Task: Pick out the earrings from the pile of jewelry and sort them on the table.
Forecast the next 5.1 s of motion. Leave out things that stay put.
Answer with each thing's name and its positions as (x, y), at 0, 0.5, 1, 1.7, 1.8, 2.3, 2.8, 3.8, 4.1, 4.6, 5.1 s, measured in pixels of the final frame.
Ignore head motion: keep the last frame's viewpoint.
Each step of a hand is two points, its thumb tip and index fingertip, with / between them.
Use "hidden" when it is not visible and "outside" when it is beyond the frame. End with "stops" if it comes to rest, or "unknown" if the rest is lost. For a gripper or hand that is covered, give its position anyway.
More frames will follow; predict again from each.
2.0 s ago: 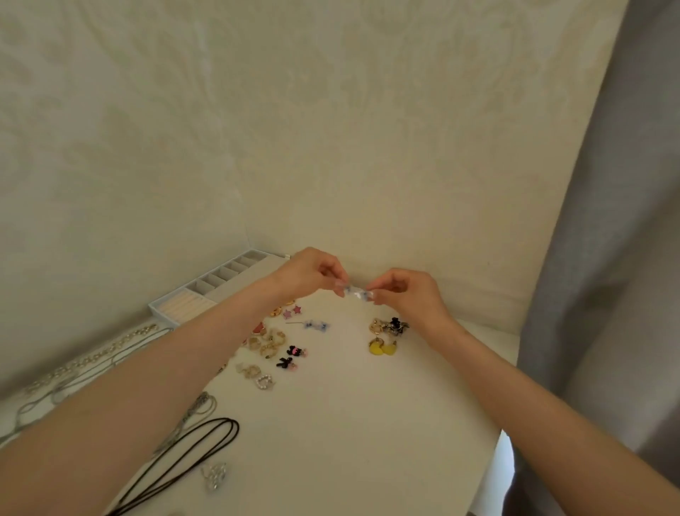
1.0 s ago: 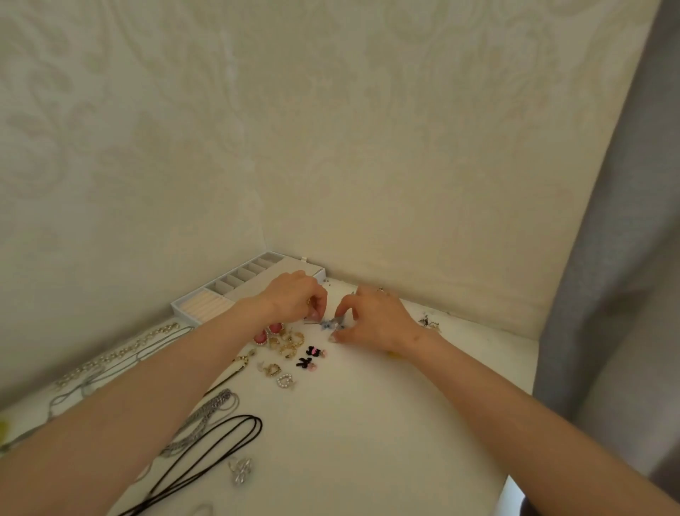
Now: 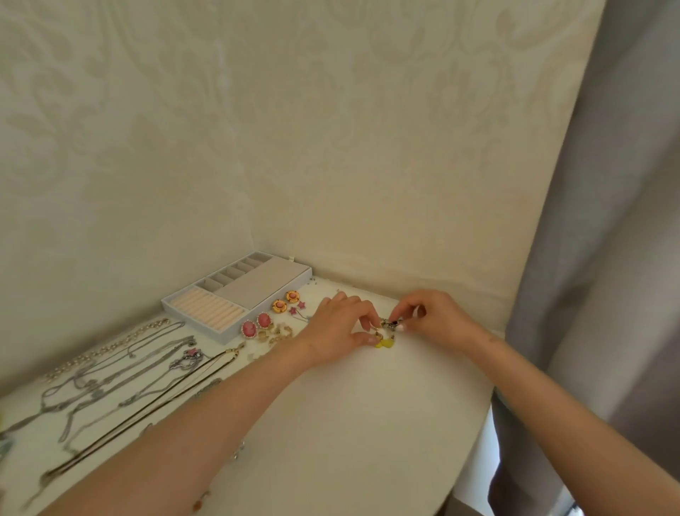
yellow earring: (380, 343) (371, 347) (328, 339) (339, 336) stops
yellow earring: (389, 343) (390, 341) (353, 336) (348, 333) stops
gold hoop earring: (377, 323) (377, 323) (377, 323) (377, 323) (377, 323) (376, 324) (371, 312) (359, 288) (361, 293) (363, 303) (366, 314)
left hand: (382, 337)/(380, 322) (372, 337)/(365, 335) (330, 329)/(323, 327) (341, 325)/(338, 323) (344, 326)/(340, 323) (360, 307)/(357, 303) (377, 322)/(372, 312) (354, 291)/(365, 288) (358, 293)/(365, 297) (372, 316)/(387, 309) (369, 311)/(381, 307)
right hand: (398, 330)/(391, 322) (386, 343)/(394, 337) (348, 330)/(347, 328) (372, 299)/(364, 295) (382, 301)/(373, 298) (376, 326)/(375, 318) (396, 309)/(391, 305) (412, 322)/(412, 318) (415, 311)/(410, 305) (413, 328)/(409, 323) (400, 311)/(398, 308)

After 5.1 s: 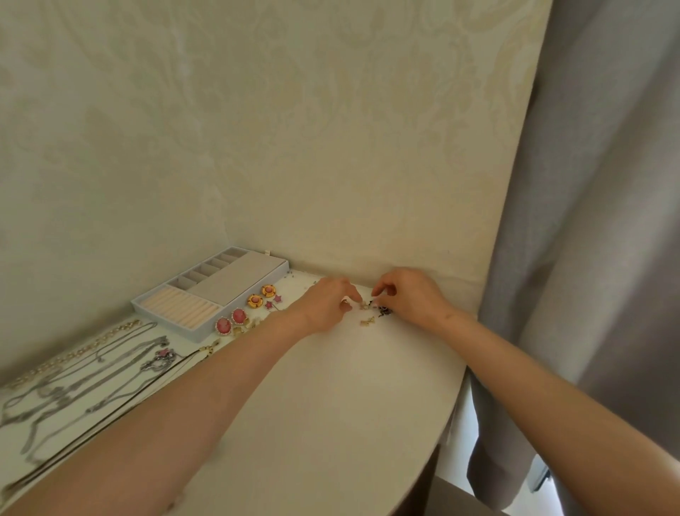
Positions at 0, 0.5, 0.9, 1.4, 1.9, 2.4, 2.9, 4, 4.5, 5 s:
gold hoop earring: (341, 304) (344, 315) (349, 332) (344, 335) stops
black flower earring: (373, 302) (376, 277) (389, 272) (383, 281) (372, 285) (373, 291) (363, 289) (313, 361) (307, 360) (307, 360)
black flower earring: hidden (384, 301) (384, 301) (384, 301) (384, 301) (381, 290) (377, 277) hidden (312, 351) (305, 349)
left hand: (345, 301)/(358, 296) (346, 305)/(348, 306) (344, 325)/(354, 324) (364, 311)/(361, 293) (362, 289)/(366, 289) (368, 286)/(366, 291) (360, 288)/(358, 288) (308, 358)/(307, 353) (281, 352)/(277, 337) (302, 356)/(295, 340)
right hand: (375, 300)/(373, 297) (380, 281)/(381, 280) (393, 280)/(381, 272) (382, 290)/(376, 280) (384, 285)/(375, 276) (386, 301)/(385, 300) (379, 274)/(379, 275) (328, 326)/(320, 319) (325, 346)/(308, 340) (324, 344)/(307, 329)

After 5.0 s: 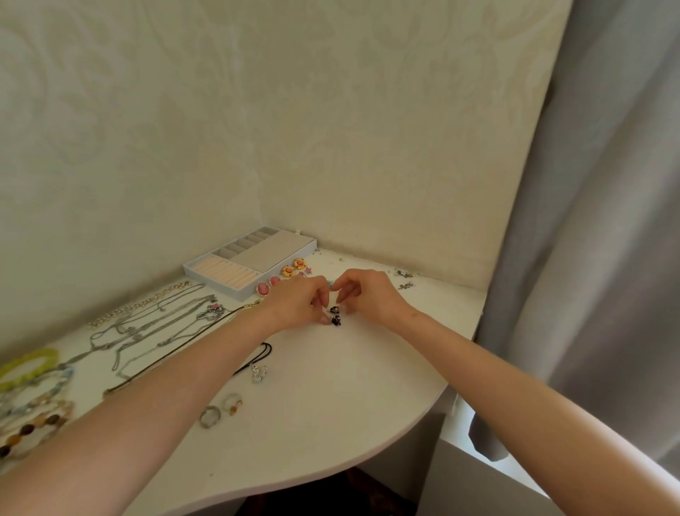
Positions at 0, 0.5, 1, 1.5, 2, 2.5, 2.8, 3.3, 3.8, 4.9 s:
gold hoop earring: hidden hidden hidden hidden hidden hidden hidden (343, 292) hidden (362, 308)
left hand: (331, 316)/(326, 302) (353, 282)/(354, 280) (378, 298)/(375, 291) (354, 265)/(359, 267) (329, 260)/(334, 261) (310, 244)/(304, 256) (332, 279)/(331, 275) (347, 291)/(346, 280) (351, 302)/(351, 297) (357, 291)/(363, 284)
right hand: (350, 308)/(336, 294) (413, 273)/(405, 265) (387, 292)/(385, 286) (414, 281)/(405, 278) (411, 275)/(405, 274) (360, 299)/(362, 293) (355, 289)/(353, 283) (347, 287)/(347, 288) (356, 280)/(351, 282) (359, 303)/(368, 296)

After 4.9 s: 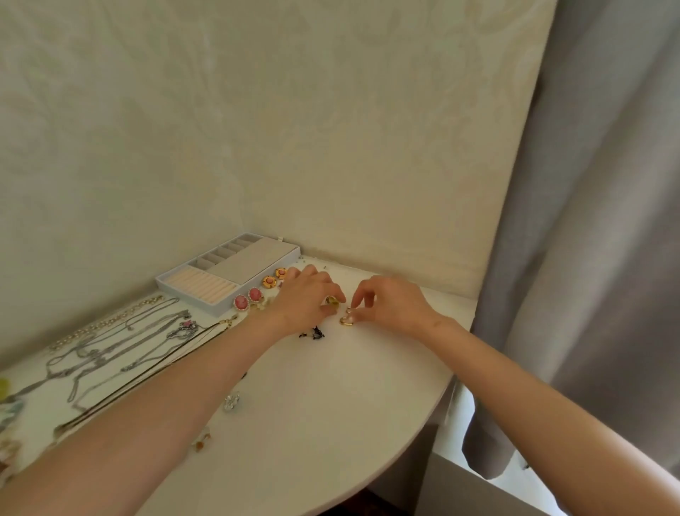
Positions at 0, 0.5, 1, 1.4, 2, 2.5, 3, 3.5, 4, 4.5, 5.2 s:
gold drop earring: (378, 300) (378, 300) (379, 301) (370, 287) hidden hidden hidden (276, 356) (279, 358) (281, 361) hidden
gold drop earring: (370, 287) (370, 287) (370, 287) (371, 286) (372, 285) (370, 282) (352, 304) (304, 346) (291, 345) (291, 354) hidden
left hand: (341, 303)/(348, 294) (342, 302)/(339, 299) (350, 314)/(350, 314) (371, 301)/(365, 277) (358, 283)/(350, 285) (342, 288)/(330, 289) (305, 350)/(286, 358) (274, 347)/(267, 349) (274, 352)/(279, 350) (296, 344)/(289, 335) (372, 322)/(360, 284)
right hand: (342, 316)/(352, 307) (386, 283)/(377, 282) (383, 298)/(379, 293) (370, 286)/(375, 287) (368, 276)/(368, 275) (368, 273)/(372, 274) (348, 300)/(352, 303) (296, 342)/(305, 341) (287, 338)/(292, 335) (309, 329)/(311, 330) (394, 295)/(385, 290)

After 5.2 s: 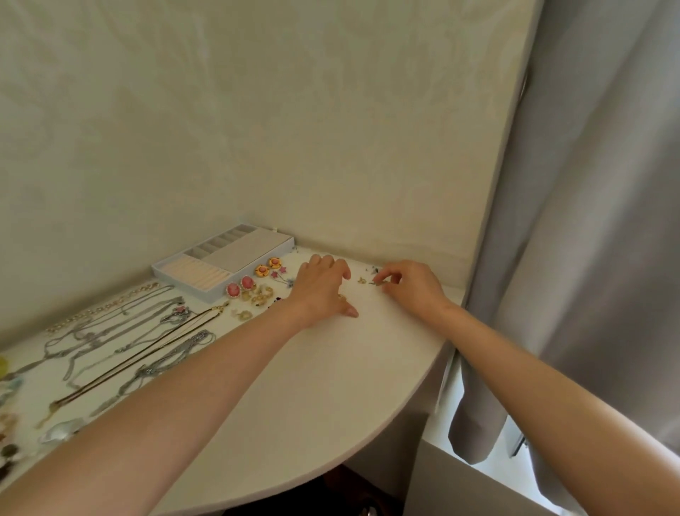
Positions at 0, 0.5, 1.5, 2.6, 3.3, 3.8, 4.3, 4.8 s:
small gold ring earring: (362, 281) (361, 281) (360, 280) (304, 344) (288, 347) (292, 353) stops
small gold ring earring: hidden hidden (393, 269) (328, 321) (306, 338) (302, 339) stops
left hand: (360, 309)/(350, 273) (367, 295)/(367, 281) (360, 270)/(360, 273) (314, 341)/(310, 338) (295, 344)/(290, 341) (294, 349)/(294, 346) (342, 318)/(339, 304) (372, 317)/(367, 277)
right hand: (384, 284)/(375, 280) (404, 273)/(390, 271) (396, 274)/(398, 270) (332, 325)/(326, 318) (308, 341)/(305, 332) (308, 340)/(301, 324) (394, 287)/(385, 280) (387, 286)/(386, 274)

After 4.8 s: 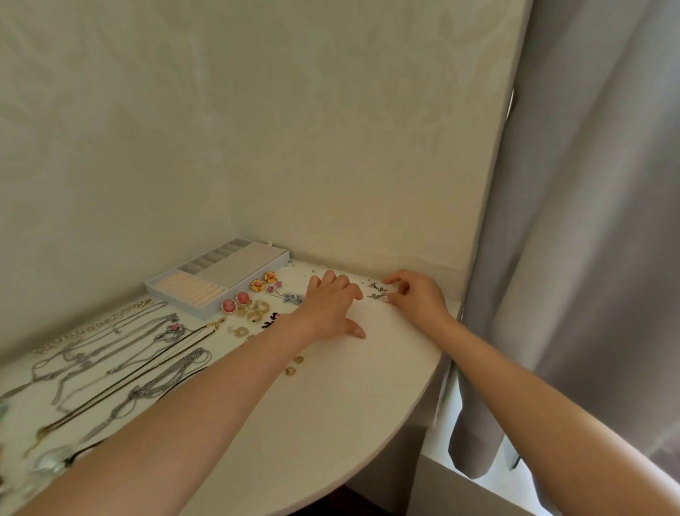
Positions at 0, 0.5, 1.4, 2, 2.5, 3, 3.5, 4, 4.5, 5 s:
dark silver bow earring: (377, 296) (371, 288) (351, 299) (335, 349) (328, 346) stops
dark silver bow earring: (378, 287) hidden hidden (355, 325) (332, 339) (334, 341) stops
left hand: (369, 331)/(363, 290) (376, 294)/(368, 278) (360, 300)/(355, 293) (354, 347)/(342, 338) (326, 326)/(319, 318) (331, 348)/(326, 339) (348, 350)/(332, 315) (330, 287)/(317, 273) (319, 272)/(298, 251) (321, 276)/(312, 270)
right hand: (383, 298)/(382, 286) (370, 292)/(373, 289) (380, 280)/(378, 284) (358, 323)/(359, 324) (334, 333)/(337, 334) (338, 340)/(339, 337) (384, 302)/(383, 293) (371, 300)/(385, 288) (388, 287)/(373, 274) (396, 289)/(378, 270)

